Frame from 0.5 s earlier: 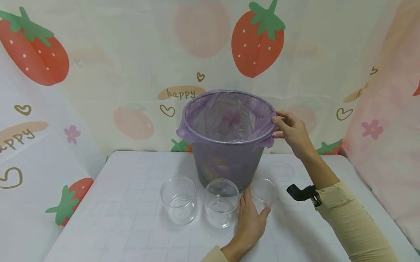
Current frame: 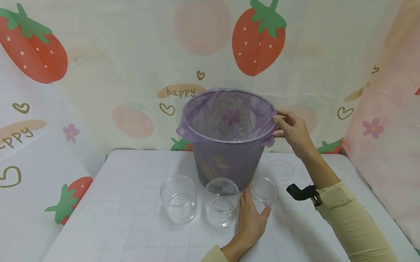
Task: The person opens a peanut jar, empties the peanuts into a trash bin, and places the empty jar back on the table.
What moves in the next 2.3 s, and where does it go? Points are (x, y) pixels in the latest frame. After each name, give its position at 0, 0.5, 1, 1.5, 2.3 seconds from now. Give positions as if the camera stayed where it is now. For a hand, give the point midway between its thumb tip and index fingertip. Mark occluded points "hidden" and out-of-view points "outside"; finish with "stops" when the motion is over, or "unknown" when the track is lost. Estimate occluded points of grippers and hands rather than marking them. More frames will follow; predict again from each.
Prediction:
left hand: (253, 190) (253, 190) (257, 188) (255, 180) (223, 171)
right hand: (267, 115) (267, 115) (268, 115) (273, 122) (275, 138)

